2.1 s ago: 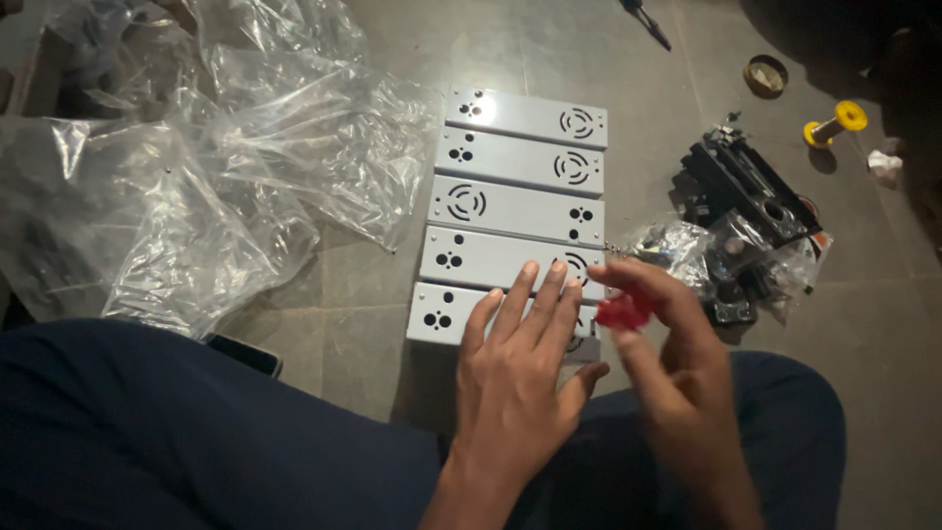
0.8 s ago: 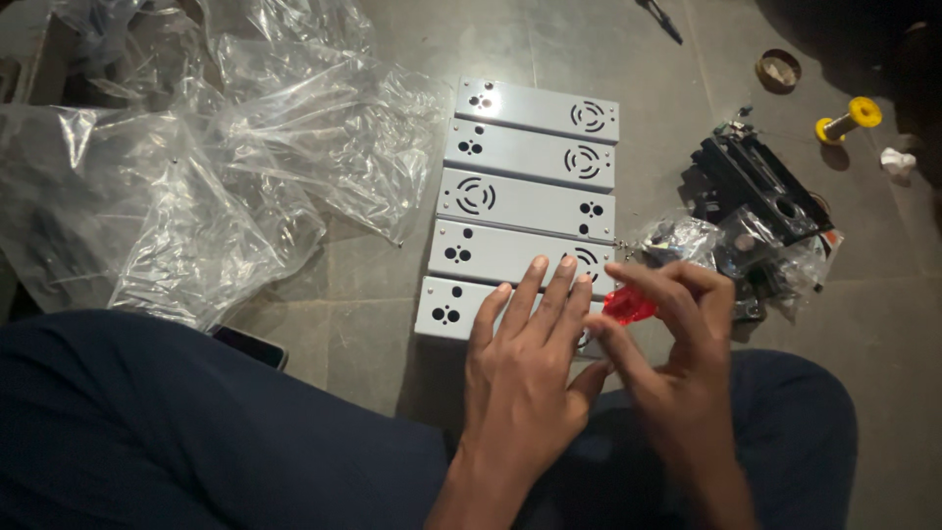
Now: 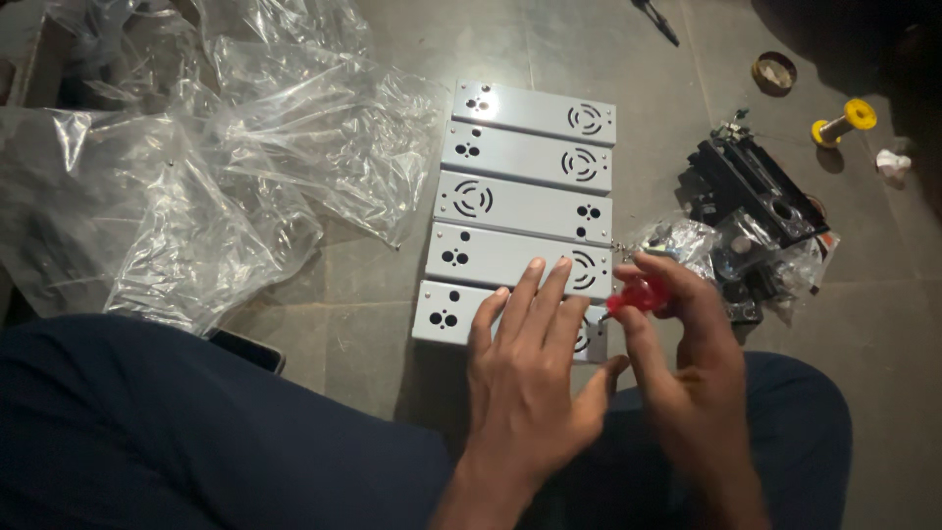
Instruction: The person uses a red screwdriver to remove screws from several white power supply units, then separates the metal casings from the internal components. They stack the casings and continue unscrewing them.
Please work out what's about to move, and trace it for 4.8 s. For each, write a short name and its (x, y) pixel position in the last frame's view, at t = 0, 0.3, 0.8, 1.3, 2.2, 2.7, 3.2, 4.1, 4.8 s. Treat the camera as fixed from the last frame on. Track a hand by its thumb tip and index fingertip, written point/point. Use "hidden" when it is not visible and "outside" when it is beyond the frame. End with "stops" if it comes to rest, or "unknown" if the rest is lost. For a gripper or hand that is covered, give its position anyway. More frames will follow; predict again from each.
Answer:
red screwdriver: (636, 297) (633, 303) (633, 307) (689, 296) (648, 241) (633, 230) (639, 238) (644, 244) (636, 236)
left hand: (610, 368)/(583, 300) (614, 341)/(585, 305) (611, 322)/(585, 301) (606, 325)/(594, 297) (619, 319)/(592, 302) stops
right hand: (625, 319)/(632, 266) (624, 320)/(631, 255) (613, 325)/(629, 263) (669, 302)/(697, 258) (634, 244)/(658, 204) (612, 247)/(630, 205) (618, 248)/(614, 208) (620, 249)/(627, 204) (614, 245)/(631, 196)

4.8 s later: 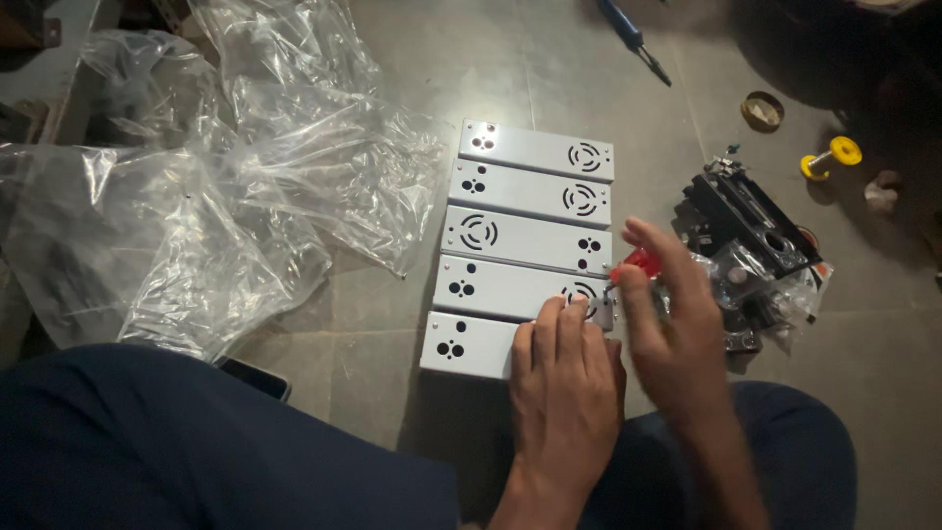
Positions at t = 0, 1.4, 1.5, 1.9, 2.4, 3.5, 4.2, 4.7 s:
red screwdriver: (636, 266) (640, 269) (637, 266) (636, 267) (636, 269) (637, 264) (745, 267) (770, 284)
left hand: (617, 346)/(591, 330) (612, 335)/(591, 334) (607, 332)/(589, 333) (585, 325)/(567, 320) (516, 322)/(535, 316) (604, 295)/(595, 291) (605, 301)/(607, 299) (599, 306)/(601, 294)
right hand: (614, 275)/(629, 228) (633, 280)/(628, 234) (625, 282)/(631, 234) (627, 279)/(629, 231) (623, 286)/(622, 234) (620, 280)/(629, 230) (742, 264)/(773, 227) (782, 274)/(793, 254)

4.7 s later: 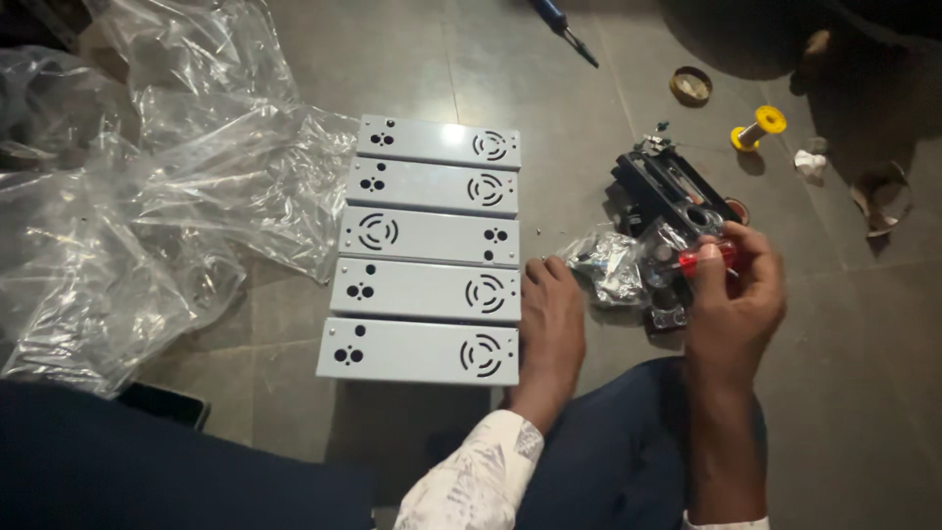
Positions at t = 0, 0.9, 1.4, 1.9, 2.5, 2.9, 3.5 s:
clear plastic bags of small parts: (648, 264) (679, 263) (685, 250) stops
bunch of black plastic panels: (670, 191) (681, 194) (699, 188) stops
left hand: (549, 293)/(550, 281) (587, 344)/(579, 286) (596, 350)/(591, 328) (564, 356)/(535, 330) (591, 331)/(521, 278) (569, 324)/(543, 270) (567, 310)/(532, 254)
right hand: (713, 246)/(724, 226) (620, 269)/(641, 232) (609, 270)/(643, 228) (596, 262)/(608, 250) (579, 268)/(582, 257) (548, 257)/(531, 220) (577, 300)/(579, 292)

